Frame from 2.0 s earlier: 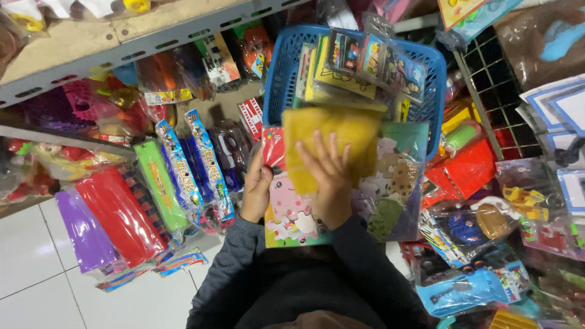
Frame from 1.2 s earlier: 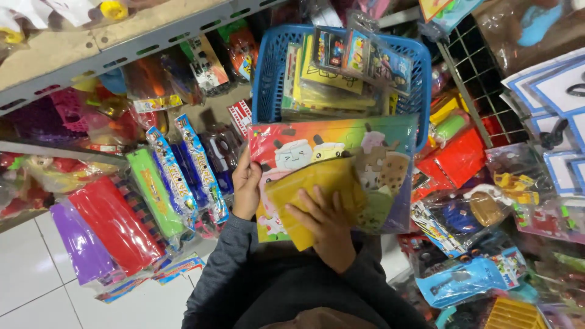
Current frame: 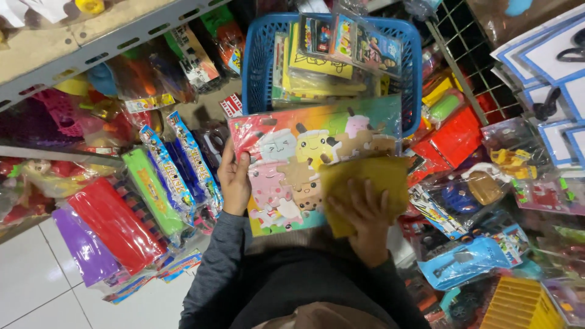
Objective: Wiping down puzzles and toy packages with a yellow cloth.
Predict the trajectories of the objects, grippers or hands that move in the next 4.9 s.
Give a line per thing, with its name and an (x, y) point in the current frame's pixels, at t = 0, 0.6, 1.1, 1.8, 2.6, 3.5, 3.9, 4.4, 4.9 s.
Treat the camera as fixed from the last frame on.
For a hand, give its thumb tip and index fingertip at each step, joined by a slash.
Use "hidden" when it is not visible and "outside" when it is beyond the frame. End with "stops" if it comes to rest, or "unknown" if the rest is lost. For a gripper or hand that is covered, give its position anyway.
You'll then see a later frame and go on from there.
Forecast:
yellow cloth: (365, 190) (390, 187) (356, 179) (359, 152) (296, 147) (289, 180) (296, 192) (348, 179) (349, 201)
bubble tea cartoon puzzle: (318, 166) (320, 163) (314, 160) (314, 166) (336, 165) (328, 162) (319, 159) (314, 161) (317, 164)
right hand: (352, 216)/(337, 194) (361, 215)/(348, 195) (353, 202)/(341, 176) (350, 177)/(341, 144) (301, 172)/(277, 147) (296, 202)/(273, 185) (299, 224)/(276, 211) (325, 216)/(312, 197) (339, 225)/(322, 206)

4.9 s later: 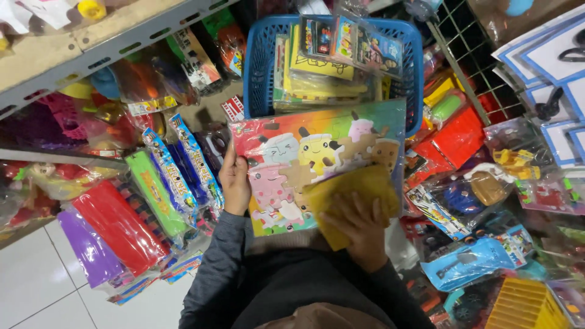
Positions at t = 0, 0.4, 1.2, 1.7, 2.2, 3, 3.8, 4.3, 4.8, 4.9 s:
yellow cloth: (353, 203) (403, 171) (461, 160) (444, 142) stops
bubble tea cartoon puzzle: (320, 166) (327, 174) (355, 145) (385, 71) (450, 7) outside outside outside outside outside
left hand: (242, 157)/(235, 136) (251, 160)/(245, 140) (260, 124)/(258, 106) (288, 108)/(271, 89) (332, 73)/(327, 34) outside outside outside outside outside
right hand: (342, 227)/(326, 208) (384, 200)/(373, 170) (423, 170)/(435, 150) (458, 134)/(448, 99) (526, 21)/outside outside outside unknown

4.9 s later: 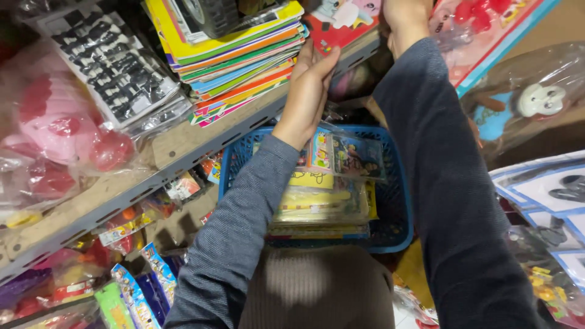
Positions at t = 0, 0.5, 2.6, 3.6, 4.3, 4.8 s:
left hand: (334, 50)/(314, 35) (350, 42)/(326, 4) (330, 121)/(334, 121) (246, 204)/(263, 205) (256, 228)/(257, 226) (249, 227)/(256, 233)

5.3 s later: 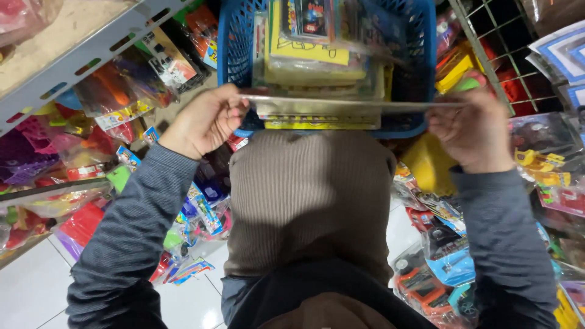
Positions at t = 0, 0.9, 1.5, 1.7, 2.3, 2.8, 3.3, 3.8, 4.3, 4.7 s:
yellow cloth: (430, 164) (430, 164) (457, 177) (513, 194) (352, 198) (303, 216) (319, 161) (283, 164) (333, 173) (327, 194)
number puzzle board: (343, 103) (324, 183) (325, 200) (328, 205) (328, 199) (337, 201) (335, 199) (332, 198) stops
left hand: (238, 98)/(245, 103) (245, 204)/(246, 182) (242, 211)/(242, 189) (241, 214)/(242, 188) (249, 208)/(243, 179) (246, 207)/(246, 179) (250, 210)/(246, 183) (247, 211)/(242, 190) (247, 211)/(243, 186) (244, 211)/(239, 185)
right hand: (466, 92)/(446, 94) (420, 236)/(417, 229) (473, 190)/(490, 187) (502, 229)/(522, 218) (329, 244)/(322, 210) (298, 251)/(273, 220) (286, 206)/(277, 167) (277, 215)/(247, 181) (315, 214)/(300, 181) (317, 227)/(298, 198)

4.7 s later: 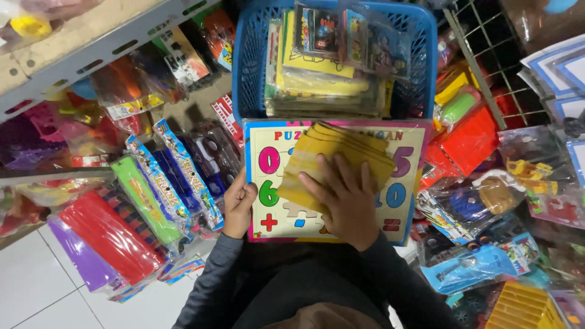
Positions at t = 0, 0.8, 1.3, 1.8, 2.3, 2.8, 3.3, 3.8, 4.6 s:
yellow cloth: (335, 167) (398, 143) (378, 159) (380, 160) (387, 172) (376, 187) (389, 199) (381, 214) (361, 220)
left hand: (254, 184)/(250, 162) (254, 182)/(249, 159) (256, 183)/(251, 160) (255, 183)/(249, 161) (253, 187)/(249, 165) (248, 187)/(243, 165) (248, 189)/(241, 165) (248, 190)/(240, 166) (248, 193)/(240, 170)
right hand: (324, 197)/(310, 166) (353, 176)/(364, 142) (354, 194)/(357, 155) (352, 196)/(354, 159) (361, 203)/(366, 171) (353, 222)/(352, 190) (358, 232)/(368, 200) (357, 243)/(354, 218) (343, 249)/(336, 224)

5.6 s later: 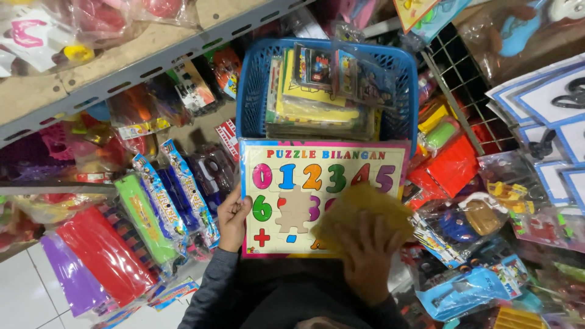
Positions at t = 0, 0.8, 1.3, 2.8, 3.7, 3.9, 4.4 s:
yellow cloth: (362, 219) (327, 225) (369, 194) (277, 238) (308, 178) (303, 178) (291, 155)
right hand: (343, 249)/(342, 224) (324, 250)/(309, 229) (344, 232)/(341, 202) (291, 266)/(262, 260) (302, 212)/(280, 188) (305, 209)/(281, 184) (288, 189)/(266, 163)

